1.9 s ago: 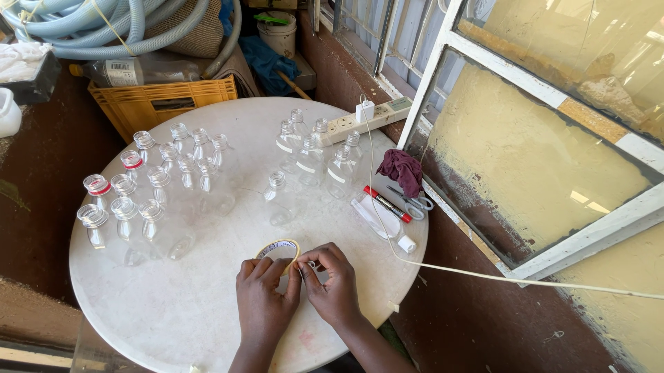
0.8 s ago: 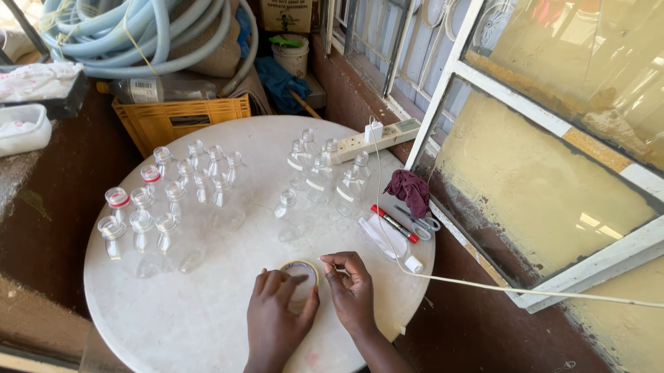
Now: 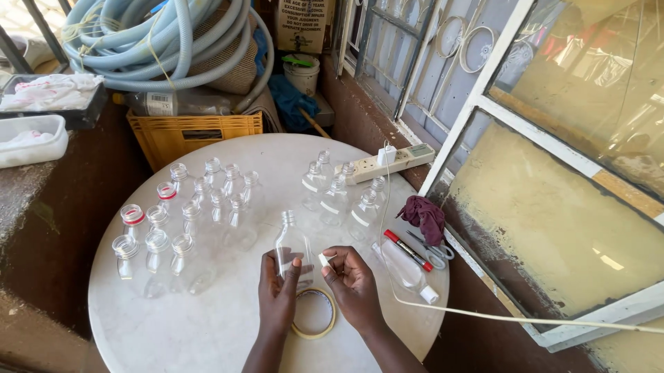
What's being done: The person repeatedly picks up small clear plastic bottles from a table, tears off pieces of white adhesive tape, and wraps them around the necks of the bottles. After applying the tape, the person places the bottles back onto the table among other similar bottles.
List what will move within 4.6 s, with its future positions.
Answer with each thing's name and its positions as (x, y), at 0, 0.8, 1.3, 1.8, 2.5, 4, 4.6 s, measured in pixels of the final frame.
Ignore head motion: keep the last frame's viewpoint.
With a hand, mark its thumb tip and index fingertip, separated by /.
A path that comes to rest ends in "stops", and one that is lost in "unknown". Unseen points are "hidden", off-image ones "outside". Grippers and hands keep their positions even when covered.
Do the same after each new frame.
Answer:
small clear plastic bottle: (294, 252) (302, 268) (301, 269) (300, 269) (299, 272) (299, 279) (307, 287)
strip of white tape: (324, 259) (306, 265) (302, 265) (301, 265) (299, 267) (295, 271) (302, 282)
left hand: (296, 260)/(290, 255) (310, 278)/(291, 249) (309, 279)/(290, 248) (309, 280)/(290, 248) (293, 275)/(287, 253) (284, 273)/(288, 259) (284, 278)/(296, 262)
right hand: (324, 268)/(324, 255) (310, 265)/(306, 262) (305, 263)/(309, 263) (304, 262)/(307, 262) (301, 267)/(308, 265) (309, 271)/(306, 258) (298, 283)/(306, 272)

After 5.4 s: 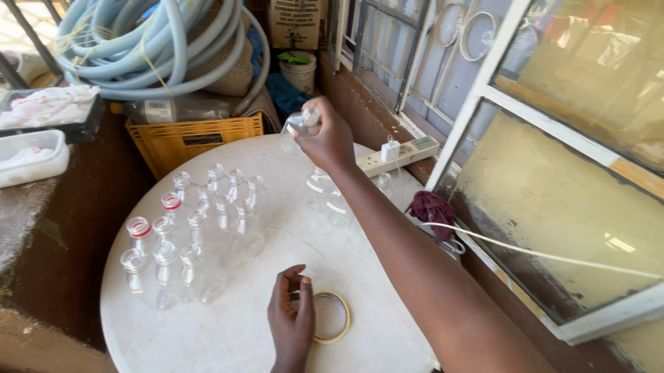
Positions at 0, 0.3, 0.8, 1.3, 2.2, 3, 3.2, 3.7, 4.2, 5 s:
roll of masking tape: (328, 317) (328, 317) (328, 317) (328, 317) (326, 318) (349, 305) (349, 306) (336, 326) (330, 317) (339, 305)
small clear plastic bottle: (299, 131) (288, 161) (294, 178) (296, 181) (302, 187) stops
small clear plastic bottle: (247, 230) (247, 230) (247, 230) (247, 230) (277, 281) (298, 294) (306, 296) stops
left hand: (304, 280)/(305, 269) (302, 279)/(305, 269) (302, 280)/(304, 270) (305, 280)/(307, 270) (299, 293)/(280, 288) (325, 304)/(276, 275) (315, 325)/(284, 305) (322, 317)/(325, 314) (319, 313)/(319, 313) (352, 334)/(349, 329)
right hand: (293, 134)/(304, 117) (278, 163)/(287, 140) (284, 177)/(291, 155) (247, 186)/(249, 184) (326, 345)/(327, 329) (375, 285)/(371, 289) (374, 287)/(370, 289) (370, 300)/(350, 304) (356, 346)/(352, 325) (371, 313)/(370, 292)

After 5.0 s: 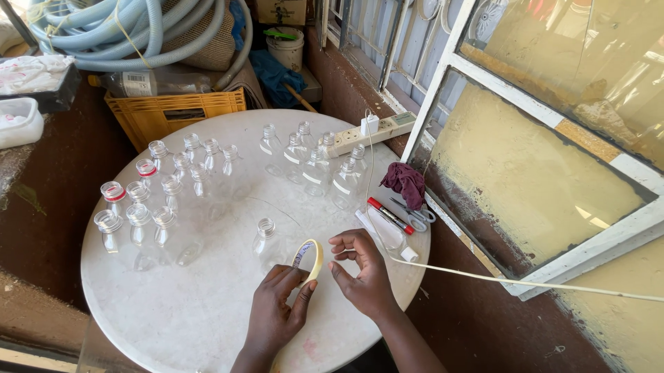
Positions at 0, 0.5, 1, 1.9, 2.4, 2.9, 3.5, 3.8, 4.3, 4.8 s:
roll of masking tape: (307, 262) (310, 264) (312, 264) (311, 262) (315, 267) (313, 271) (319, 276) stops
strip of white tape: hidden hidden hidden hidden hidden (325, 283) (339, 273) (338, 280) (339, 278) (343, 282)
left hand: (314, 282)/(313, 280) (318, 286)/(322, 280) (318, 286)/(322, 279) (318, 285)/(318, 287) (320, 286)/(318, 290) (317, 283)/(317, 282) (327, 286)/(326, 285) (330, 283)/(328, 284) stops
right hand: (332, 264)/(331, 244) (325, 275)/(333, 259) (327, 273)/(339, 256) (333, 263)/(332, 264) (335, 267)/(337, 268) (333, 288)/(333, 293) (332, 281)/(347, 276) (335, 281)/(351, 276) (338, 278)/(335, 270) (337, 281)/(333, 279)

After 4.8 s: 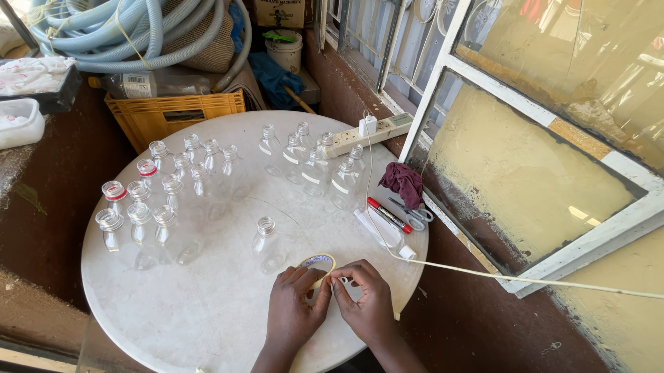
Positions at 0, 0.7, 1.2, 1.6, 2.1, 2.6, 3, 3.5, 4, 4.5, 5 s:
roll of masking tape: (317, 273) (315, 279) (313, 278) (314, 279) (319, 276) (326, 284) stops
small clear plastic bottle: (268, 245) (268, 245) (268, 245) (268, 245) (268, 245) (268, 245) (268, 245) (273, 245) (280, 251) stops
strip of white tape: (341, 280) hidden hidden hidden (338, 267) (338, 260) (340, 260) (332, 265) (294, 254) stops
left hand: (328, 280)/(328, 282) (325, 284)/(328, 287) (317, 283)/(325, 287) (318, 280)/(326, 280) (323, 279)/(326, 282) (340, 294)/(336, 293) (284, 264)/(234, 246) (287, 255)/(277, 244) (292, 266)/(281, 243) stops
right hand: (335, 279)/(331, 278) (331, 280)/(335, 284) (328, 278)/(329, 283) (328, 279)/(327, 282) (340, 271)/(339, 270) (340, 266)/(338, 260) (337, 269)/(340, 259) (333, 264)/(333, 263) (296, 254)/(291, 247) (288, 251)/(290, 252) (289, 249)/(290, 250)

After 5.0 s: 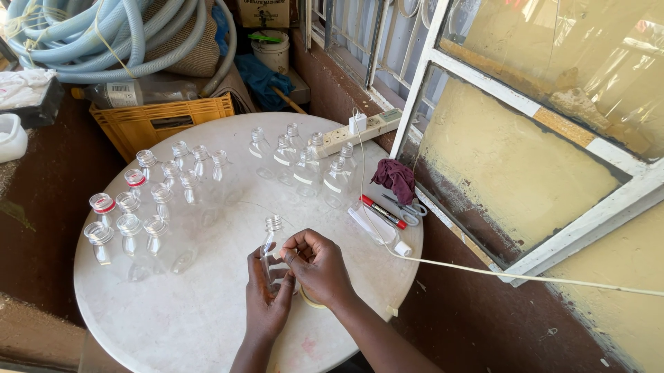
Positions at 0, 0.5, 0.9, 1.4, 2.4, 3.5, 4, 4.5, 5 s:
small clear plastic bottle: (275, 255) (276, 255) (277, 257) (275, 260) (272, 265) (280, 266) (266, 103) (266, 121) (267, 128)
strip of white tape: (284, 256) (281, 254) (283, 253) (280, 257) (275, 256) (277, 254) (273, 103) (264, 124) hidden
left hand: (291, 271)/(276, 247) (291, 271)/(277, 246) (281, 268)/(276, 247) (272, 261)/(273, 251) (259, 260)/(273, 254) (277, 263)/(281, 251) (273, 258)/(258, 239) (283, 257)/(282, 249) (283, 258)/(282, 250)
right hand: (284, 251)/(286, 252) (284, 251)/(288, 251) (279, 255)/(288, 252) (278, 259)/(285, 259) (290, 258)/(287, 248) (276, 244)/(278, 239) (281, 86)/(295, 86) (256, 112)/(275, 108) (259, 127)/(274, 120)

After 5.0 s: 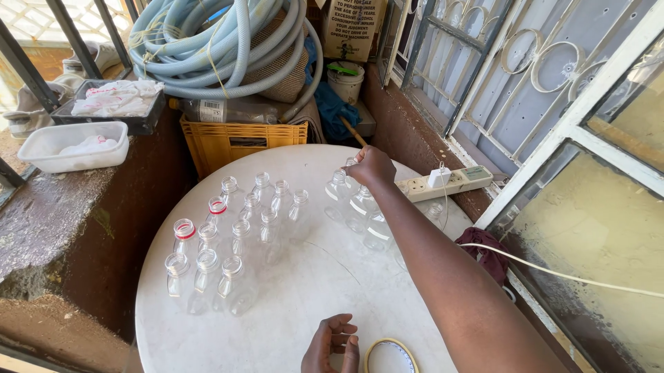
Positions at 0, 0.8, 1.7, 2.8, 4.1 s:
roll of masking tape: (391, 362) (391, 362) (389, 368) (371, 358) (370, 347)
left hand: (354, 332)/(351, 319) (353, 339)/(358, 328) outside/(380, 354) outside outside
right hand: (340, 170)/(357, 165) (342, 239)/(341, 242) outside outside/(399, 350) outside

